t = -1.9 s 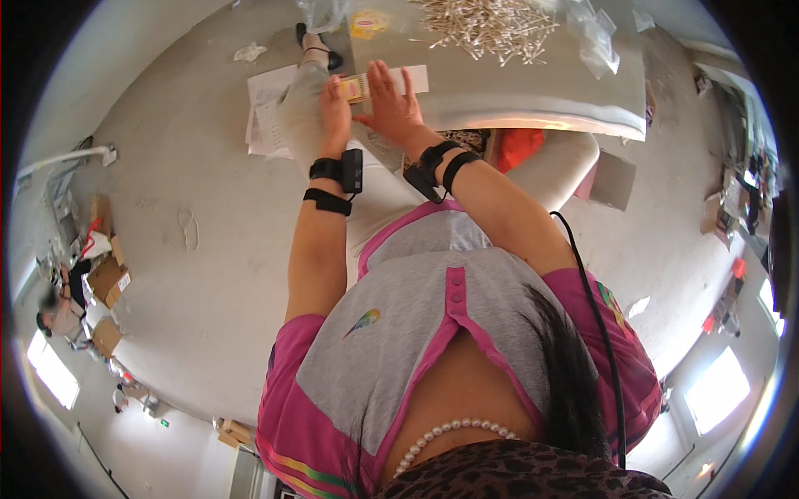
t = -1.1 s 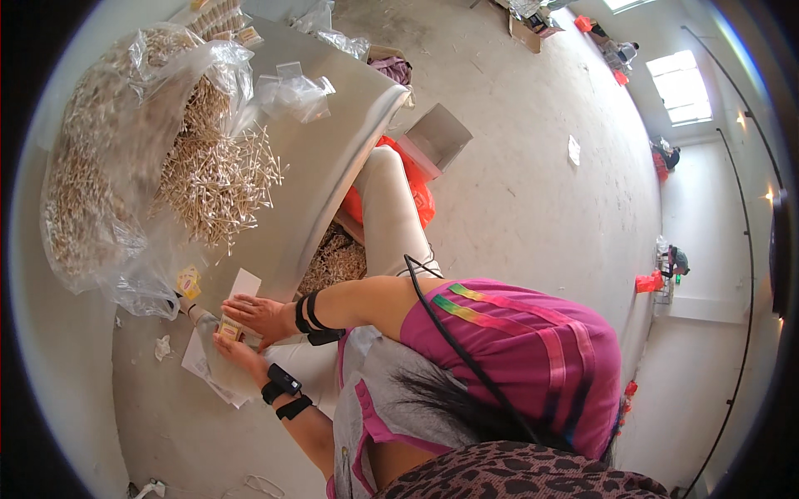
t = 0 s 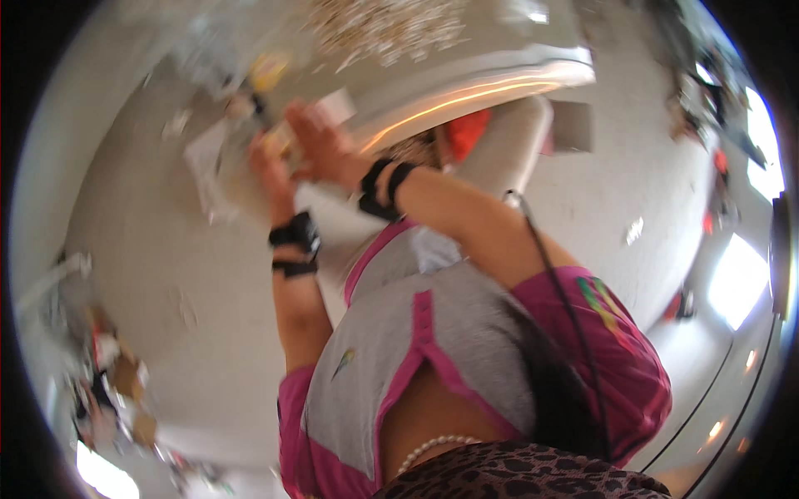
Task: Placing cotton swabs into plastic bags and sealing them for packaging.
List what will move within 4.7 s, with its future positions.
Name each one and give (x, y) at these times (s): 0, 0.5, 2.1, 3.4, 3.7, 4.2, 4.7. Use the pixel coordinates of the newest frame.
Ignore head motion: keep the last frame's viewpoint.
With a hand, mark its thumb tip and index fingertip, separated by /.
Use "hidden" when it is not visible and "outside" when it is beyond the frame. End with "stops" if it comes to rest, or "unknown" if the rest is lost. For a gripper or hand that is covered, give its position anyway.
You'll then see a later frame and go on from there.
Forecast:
clear packet of cotton swabs with yellow label: (280, 141) (275, 144) (377, 90) (391, 105) (372, 91) (375, 98) (375, 101)
left hand: (278, 145)/(267, 133) (252, 140)/(260, 140) (372, 134)/(353, 68) (386, 113)/(377, 80) (377, 99)/(363, 87) (363, 105)/(364, 88) (362, 103)/(363, 92)
right hand: (295, 177)/(290, 116) (289, 176)/(284, 120) (372, 79)/(364, 94) (381, 83)/(388, 73) (383, 86)/(383, 70) (384, 100)/(380, 85) (384, 97)/(379, 91)

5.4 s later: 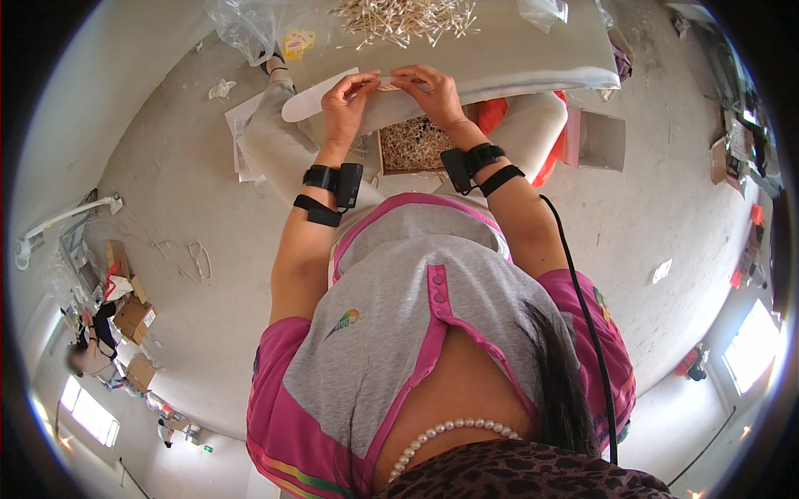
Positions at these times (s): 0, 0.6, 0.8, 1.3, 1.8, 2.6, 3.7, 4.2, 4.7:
right hand: (398, 83)/(395, 74) (386, 83)/(385, 75) (386, 83)/(385, 75) (400, 78)/(400, 72) (403, 75)/(402, 67) (404, 73)/(402, 68) (405, 71)/(403, 67) (384, 87)/(389, 75) (382, 87)/(386, 80)

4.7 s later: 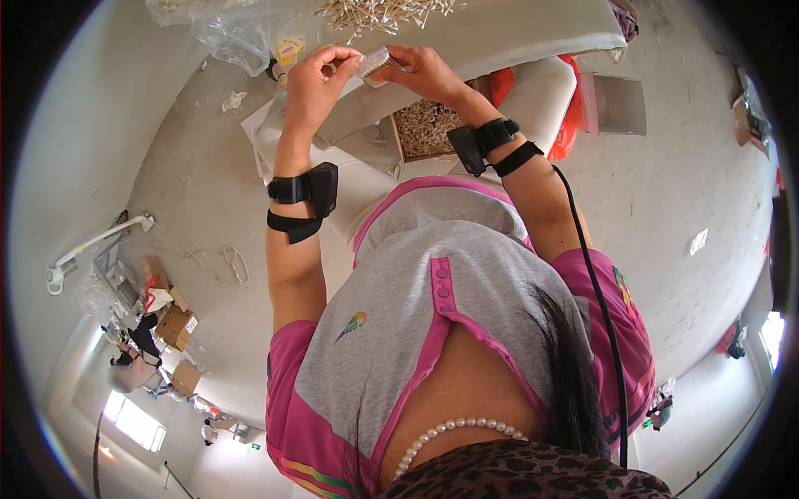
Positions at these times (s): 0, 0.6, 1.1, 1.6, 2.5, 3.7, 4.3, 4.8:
clear packet of cotton swabs with yellow label: (373, 65) (374, 63) (375, 64) (386, 65) (391, 71) stops
left hand: (360, 60)/(357, 56) (370, 62)/(366, 52) (370, 58)/(366, 54) (375, 57)/(371, 53) (387, 62)/(386, 55) (377, 73)/(372, 65) (381, 64)/(377, 59) (389, 67)/(386, 60)
right hand: (378, 76)/(381, 68) (375, 72)/(375, 64) (375, 75)/(374, 62) (396, 50)/(393, 44) (400, 56)/(397, 52) (410, 60)/(408, 56) (397, 62)/(389, 55) (401, 64)/(391, 54)

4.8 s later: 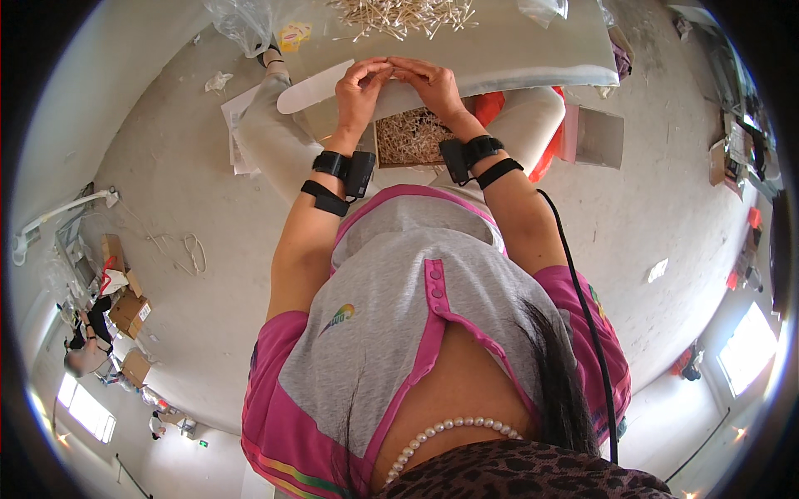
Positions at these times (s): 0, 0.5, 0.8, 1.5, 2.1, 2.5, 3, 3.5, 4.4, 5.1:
right hand: (402, 71)/(394, 59) (404, 71)/(395, 63) (400, 72)/(393, 65) (402, 70)/(394, 63) (408, 67)/(399, 63) (402, 72)/(395, 66) (402, 77)/(397, 74) (400, 79)/(392, 77) (404, 75)/(393, 72) (405, 67)/(393, 66)

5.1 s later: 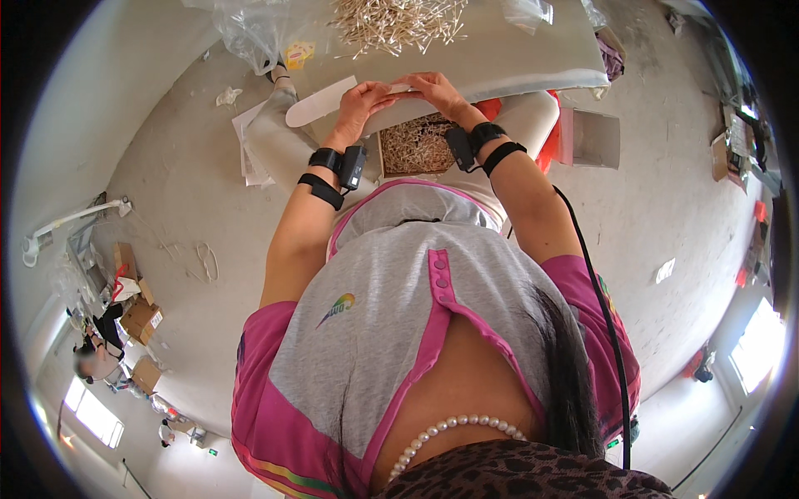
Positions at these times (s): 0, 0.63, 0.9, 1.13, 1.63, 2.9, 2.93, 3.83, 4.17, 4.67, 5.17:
clear packet of cotton swabs with yellow label: (399, 89) (395, 92) (396, 92) (398, 91) (392, 85) (393, 81) (394, 81) (503, 67) (544, 103) (524, 136) hidden
left hand: (384, 85)/(389, 86) (386, 88)/(388, 88) (386, 86)/(391, 88) (387, 86)/(393, 87) (379, 81)/(385, 80) (383, 64)/(384, 65) (383, 64)/(384, 66) (382, 74)/(384, 81) (388, 76)/(386, 84) (374, 94)/(372, 98) (396, 100)/(396, 99)
right hand: (403, 81)/(393, 80) (400, 88)/(393, 87) (405, 87)/(396, 85) (405, 86)/(395, 84) (401, 75)/(392, 77) (403, 70)/(390, 77) (403, 71)/(390, 77) (502, 73)/(490, 63) (545, 108)/(537, 98) (528, 140)/(524, 146) (553, 160)/(550, 158)

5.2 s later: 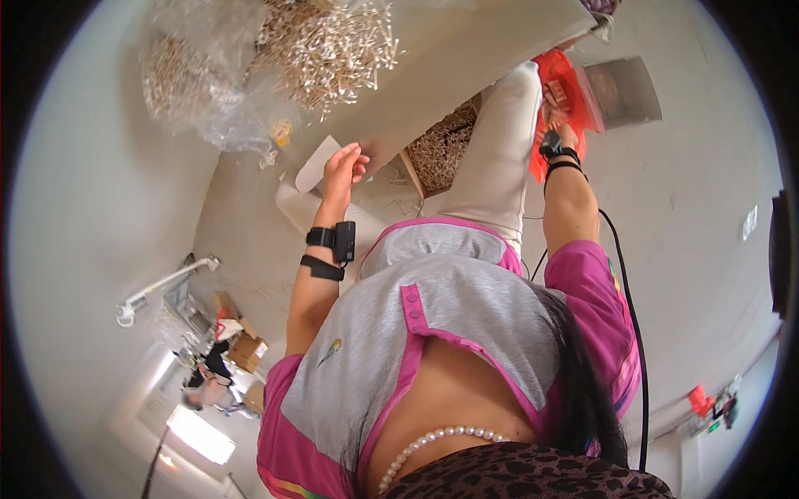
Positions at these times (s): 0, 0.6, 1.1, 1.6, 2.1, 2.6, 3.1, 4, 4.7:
small empty clear plastic bag: hidden hidden hidden (321, 144) (307, 142) (297, 148) (289, 153) (302, 169) (314, 178)
left hand: (366, 151)/(369, 148) (305, 122)/(296, 121) (288, 129)/(285, 131) (316, 157)/(318, 153) (316, 155)/(314, 148) (309, 161)/(307, 155) (291, 172)/(293, 166) (309, 177)/(308, 178) (312, 184)/(313, 182)
right hand: (563, 131)/(560, 130) (504, 77)/(505, 68) (397, 87)/(396, 80) (325, 151)/(327, 145) (323, 158)/(312, 148) (325, 166)/(305, 155) (316, 177)/(297, 165) (311, 176)/(314, 172) (316, 176)/(317, 176)

